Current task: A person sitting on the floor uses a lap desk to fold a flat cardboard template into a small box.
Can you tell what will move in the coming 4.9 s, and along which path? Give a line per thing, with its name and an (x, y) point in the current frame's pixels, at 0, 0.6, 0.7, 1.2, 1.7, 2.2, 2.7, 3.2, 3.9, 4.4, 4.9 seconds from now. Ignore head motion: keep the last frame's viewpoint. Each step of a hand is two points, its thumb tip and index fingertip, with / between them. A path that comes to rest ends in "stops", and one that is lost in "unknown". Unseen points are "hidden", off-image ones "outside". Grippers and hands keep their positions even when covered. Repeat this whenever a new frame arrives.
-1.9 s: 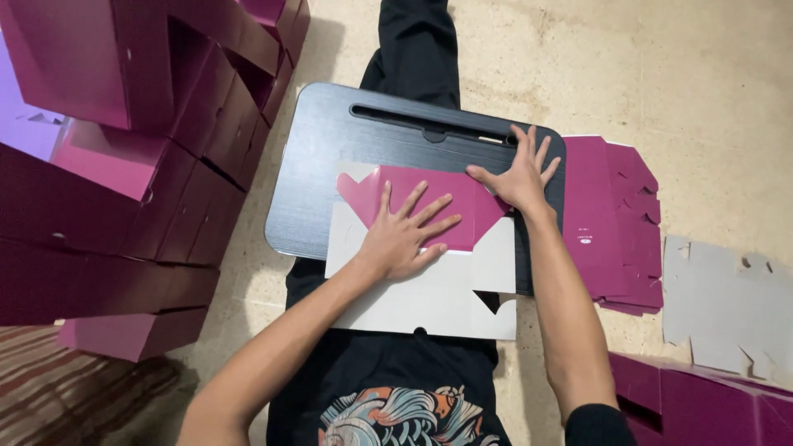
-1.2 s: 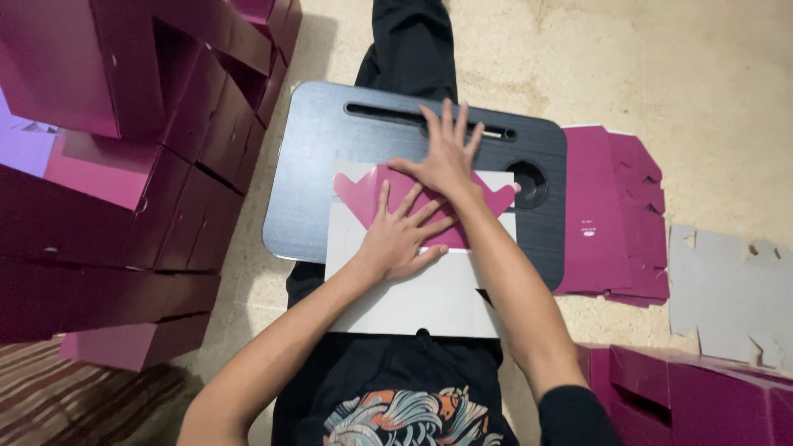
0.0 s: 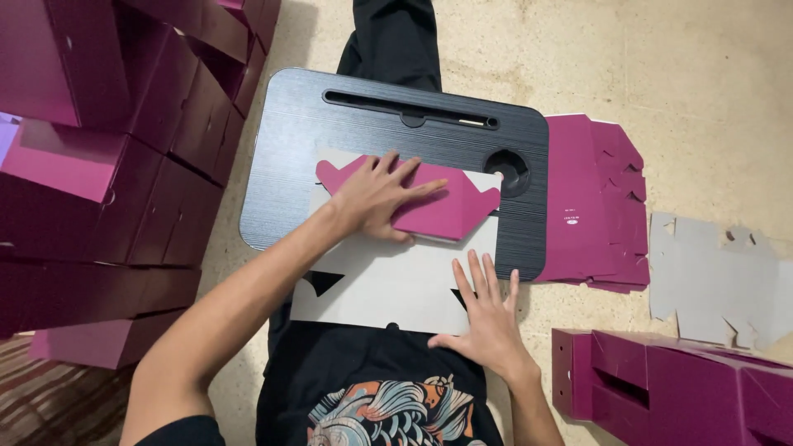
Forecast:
magenta and white cardboard box template: (404, 244) (402, 235) (403, 235) (400, 236) (396, 229) stops
left hand: (416, 246)/(444, 179) (386, 121)/(408, 81) (387, 131)/(405, 98) (443, 241)/(456, 209) (435, 234)/(444, 200) (435, 230)/(450, 202) (434, 224)/(442, 204) (407, 202)/(415, 188) (420, 222)/(428, 191) stops
right hand: (427, 349)/(457, 261) (437, 371)/(454, 292) (436, 370)/(453, 293) (435, 373)/(457, 289) (446, 368)/(464, 273) (468, 231)/(489, 209) (450, 199)/(455, 175) (437, 200)/(434, 182) (448, 178)/(457, 151) (446, 181)/(465, 142) (440, 207)/(454, 150)

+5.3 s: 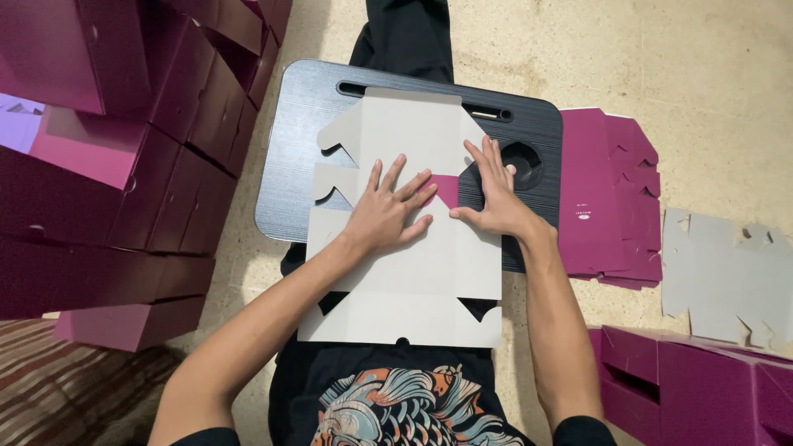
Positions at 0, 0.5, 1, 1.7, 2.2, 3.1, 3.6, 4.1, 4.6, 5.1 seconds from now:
left hand: (430, 218)/(436, 187) (430, 218)/(436, 189) (430, 216)/(436, 187) (425, 213)/(440, 171) (346, 197)/(346, 164) (352, 190)/(364, 171) (370, 196)/(383, 184) (359, 185)/(364, 178) (366, 191)/(370, 183) (370, 186)/(372, 177)
right hand: (449, 216)/(467, 143) (461, 174)/(487, 131) (452, 207)/(474, 141) (421, 223)/(428, 220) (384, 211)/(395, 176) (391, 192)/(398, 157) (392, 194)/(395, 173) (388, 198)/(396, 175) stops

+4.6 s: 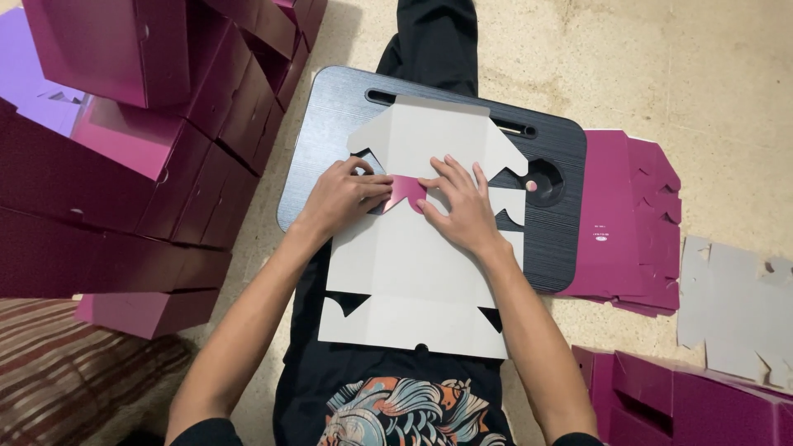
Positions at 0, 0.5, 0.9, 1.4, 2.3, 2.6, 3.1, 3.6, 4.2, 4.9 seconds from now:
magenta and white cardboard box template: (430, 227) (431, 227) (429, 225) (431, 226) (429, 226) (430, 225) (431, 226) (428, 227) (432, 209) (433, 195)
left hand: (386, 197)/(391, 189) (391, 193)/(393, 183) (388, 201)/(391, 185) (386, 207)/(386, 189) (386, 210)/(390, 188) (389, 202)/(385, 187) (387, 208)/(389, 187) (417, 210)/(409, 180) (376, 201)/(368, 176) (424, 255)/(425, 209)
right hand: (414, 203)/(419, 185) (410, 205)/(422, 186) (410, 204)/(422, 185) (411, 204)/(422, 186) (412, 203)/(422, 184) (411, 203)/(422, 185) (413, 201)/(423, 184) (423, 195)/(424, 175) (421, 179)/(432, 162) (444, 245)/(456, 214)

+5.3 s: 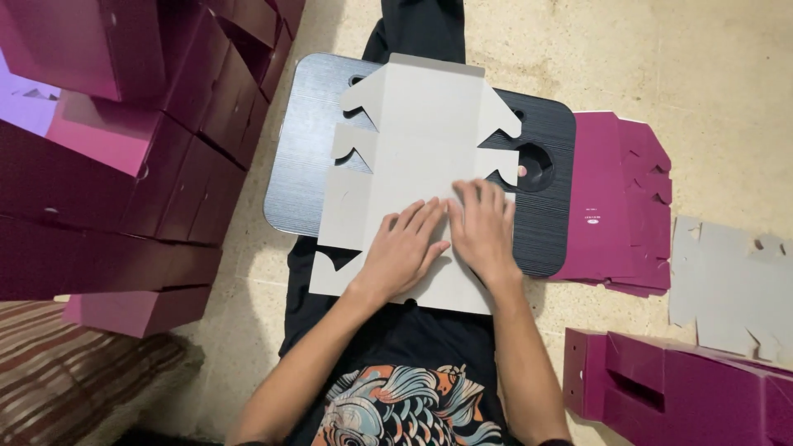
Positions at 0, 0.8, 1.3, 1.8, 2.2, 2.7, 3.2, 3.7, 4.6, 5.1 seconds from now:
magenta and white cardboard box template: (423, 182) (434, 179) (438, 178) (420, 166) (413, 158) stops
left hand: (448, 243)/(446, 204) (456, 241)/(477, 210) (452, 214)/(455, 172) (439, 218)/(438, 173) (432, 210)/(433, 169) (435, 209)/(439, 171) (437, 209)/(441, 170) (437, 217)/(446, 176) stops
right hand: (454, 205)/(452, 188) (504, 192)/(525, 178) (457, 183)/(457, 169) (461, 169)/(451, 160) (458, 152)/(453, 137) (465, 160)/(464, 134) (463, 157)/(465, 136) (457, 157)/(467, 126) (458, 231)/(472, 153) (460, 160)/(480, 119)

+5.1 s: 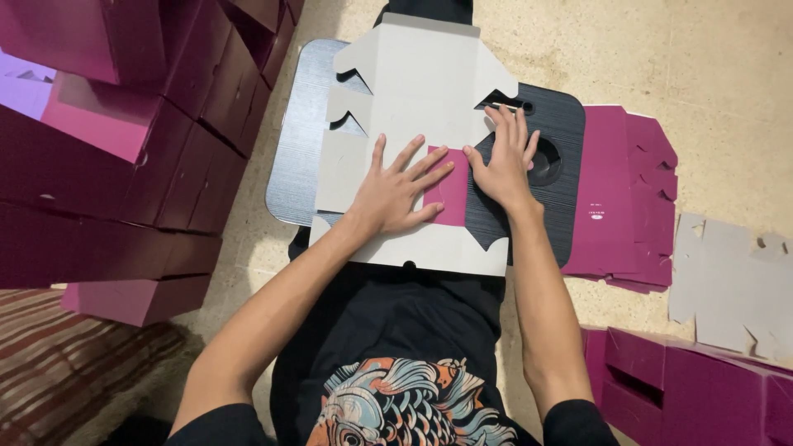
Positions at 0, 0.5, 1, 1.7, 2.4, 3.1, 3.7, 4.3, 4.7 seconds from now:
magenta and white cardboard box template: (419, 144) (419, 142) (418, 143) (419, 144) (421, 144) (421, 149) (420, 147) (442, 153) (446, 151)
left hand: (440, 205)/(452, 165) (439, 203)/(451, 162) (440, 204)/(450, 163) (441, 206)/(450, 164) (441, 205)/(450, 164) (407, 173)/(416, 138) (349, 178)/(325, 151) (402, 190)/(414, 164) (410, 194)/(415, 172)
right hand: (465, 149)/(488, 108) (458, 201)/(493, 137) (458, 227)/(476, 155) (463, 226)/(471, 172) (451, 259)/(463, 227) (377, 267)/(374, 246) (416, 203)/(447, 165) (445, 196)/(467, 177) (419, 202)/(429, 163)

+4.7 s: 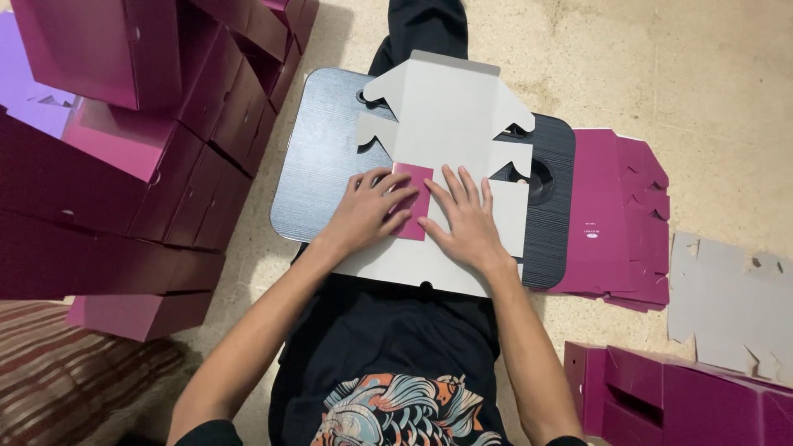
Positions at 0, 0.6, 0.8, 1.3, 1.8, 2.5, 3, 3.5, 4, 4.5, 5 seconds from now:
left hand: (408, 212)/(413, 192) (398, 220)/(403, 175) (398, 204)/(400, 182) (397, 221)/(403, 183) (398, 206)/(402, 176) (394, 196)/(394, 175) (394, 233)/(395, 176) (392, 210)/(394, 180) (389, 235)/(398, 177) (384, 237)/(396, 176) (421, 257)/(431, 205)
right hand: (417, 220)/(426, 182) (420, 218)/(425, 184) (417, 218)/(426, 183) (406, 223)/(426, 184) (402, 231)/(416, 180) (404, 232)/(419, 184) (406, 232)/(420, 185) (406, 232)/(421, 185) (407, 232)/(421, 185) (425, 252)/(428, 216) (444, 294)/(428, 249)

